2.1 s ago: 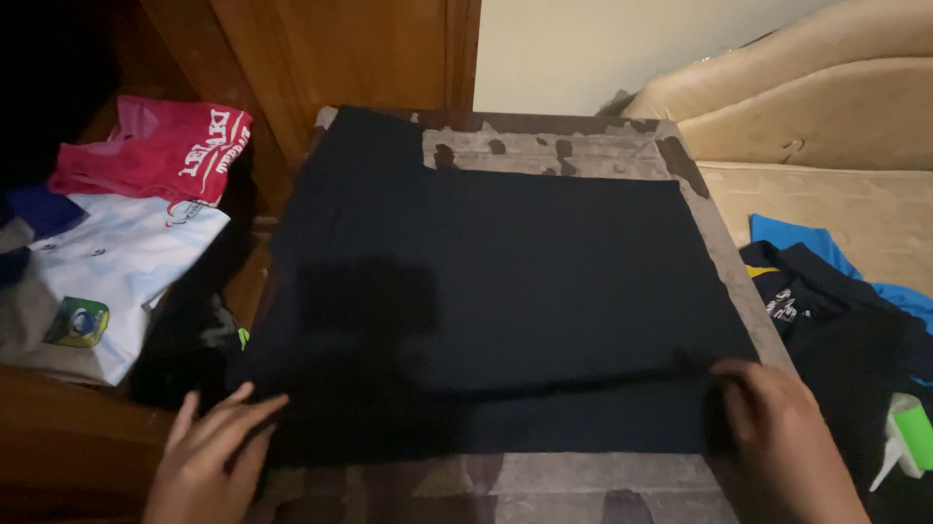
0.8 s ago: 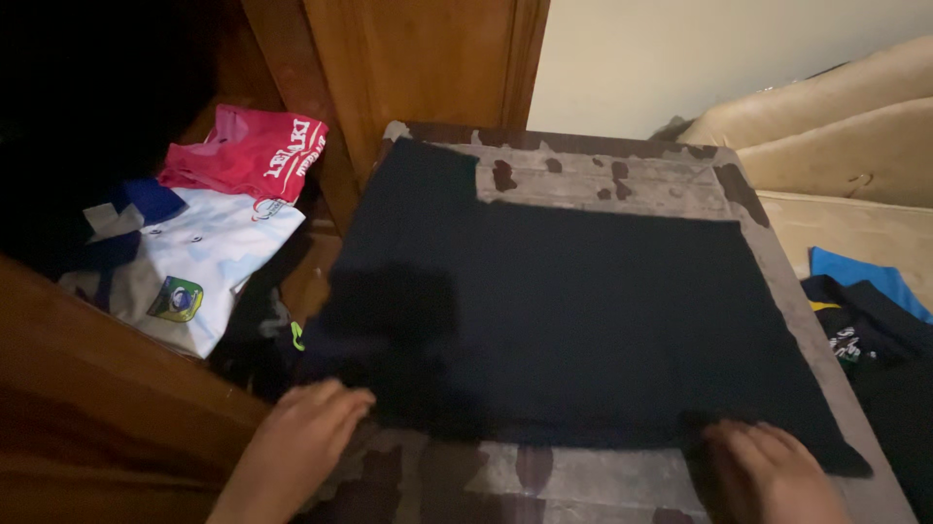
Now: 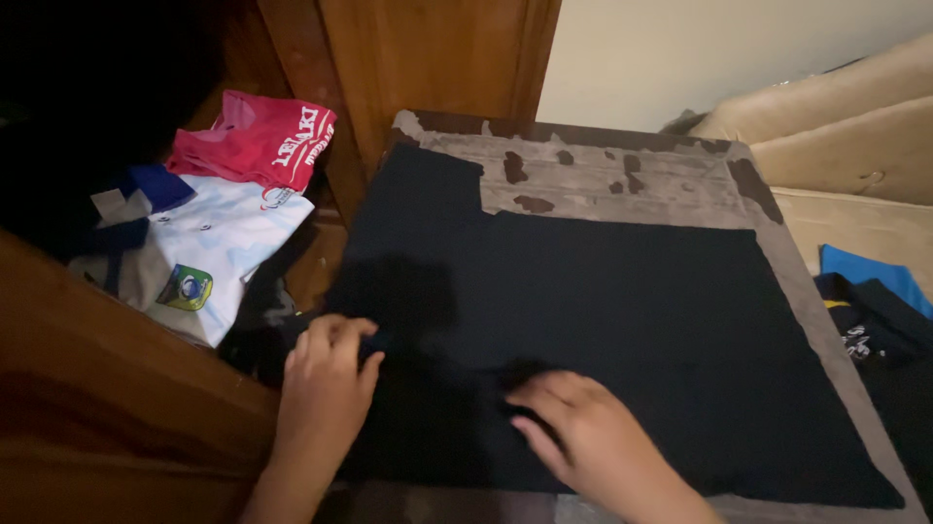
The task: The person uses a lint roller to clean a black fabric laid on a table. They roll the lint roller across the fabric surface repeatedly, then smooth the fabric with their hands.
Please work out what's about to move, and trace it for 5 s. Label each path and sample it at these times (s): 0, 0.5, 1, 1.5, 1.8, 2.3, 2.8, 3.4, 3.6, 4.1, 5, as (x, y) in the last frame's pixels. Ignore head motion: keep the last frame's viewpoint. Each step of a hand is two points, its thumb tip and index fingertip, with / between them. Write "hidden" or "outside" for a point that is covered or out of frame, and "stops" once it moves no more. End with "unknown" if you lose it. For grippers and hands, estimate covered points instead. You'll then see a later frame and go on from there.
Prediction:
left hand: (381, 355)/(366, 325) (391, 354)/(382, 307) (392, 350)/(356, 303) (420, 365)/(402, 323) (477, 383)/(480, 348) (486, 374)/(480, 344) (445, 404)/(418, 354) (452, 397)/(425, 348) (453, 398)/(428, 348) (470, 402)/(439, 344) (390, 290)/(382, 257)
right hand: (520, 428)/(517, 403) (433, 334)/(438, 293) (464, 290)/(476, 258) (635, 364)/(619, 327) (747, 385)/(749, 367) (787, 392)/(796, 364) (846, 475)/(860, 455) (779, 426)/(798, 392) (780, 432)/(807, 388) (658, 445)/(683, 388) (465, 310)/(481, 272)

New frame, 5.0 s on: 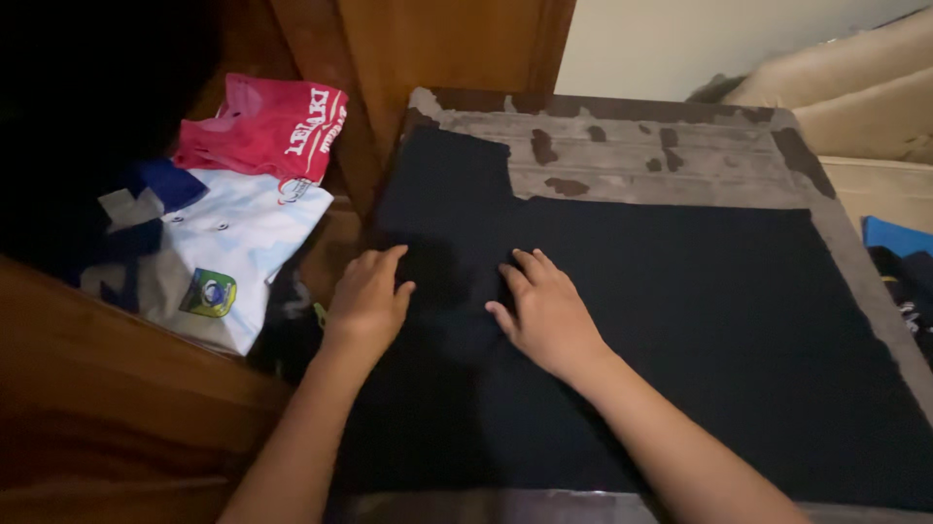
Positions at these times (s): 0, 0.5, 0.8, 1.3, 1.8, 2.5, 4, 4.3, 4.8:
black T-shirt: (601, 327) (589, 331) (577, 328) (586, 329) (588, 334) (602, 331) (595, 345) stops
left hand: (408, 285)/(399, 250) (394, 261)/(378, 224) (370, 321)/(370, 300) (358, 448)/(371, 436) (371, 421)/(383, 392) (469, 416)/(446, 364) (506, 381)/(492, 339) (515, 376)/(500, 332) (458, 251)/(457, 229)
right hand: (490, 305)/(505, 263) (506, 271)/(505, 244) (502, 337)/(484, 306) (502, 449)/(490, 432) (521, 402)/(502, 372) (554, 397)/(547, 360) (782, 405)/(805, 355) (784, 387)/(812, 339) (703, 270)/(708, 238)

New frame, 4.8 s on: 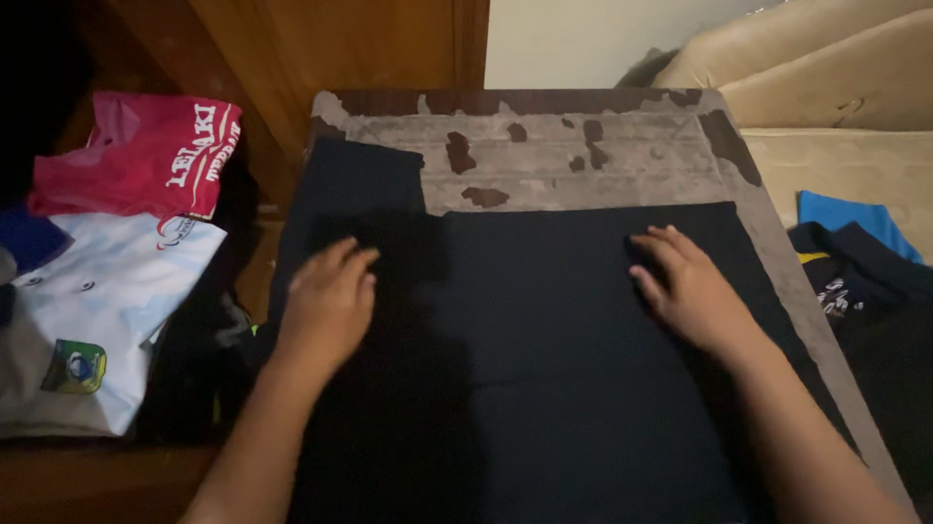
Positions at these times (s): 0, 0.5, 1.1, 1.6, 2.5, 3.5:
black T-shirt: (528, 361) (529, 364) (531, 390) (530, 400) (531, 415) (536, 412)
left hand: (370, 277)/(370, 250) (343, 249)/(341, 235) (311, 310)/(306, 296) (316, 356)/(320, 339) (303, 416)/(307, 395) (268, 384)/(251, 351)
right hand: (635, 274)/(638, 239) (675, 237)/(665, 206) (746, 317)/(746, 291) (777, 350)/(759, 329) (767, 371)/(758, 354) (427, 361)/(435, 352)

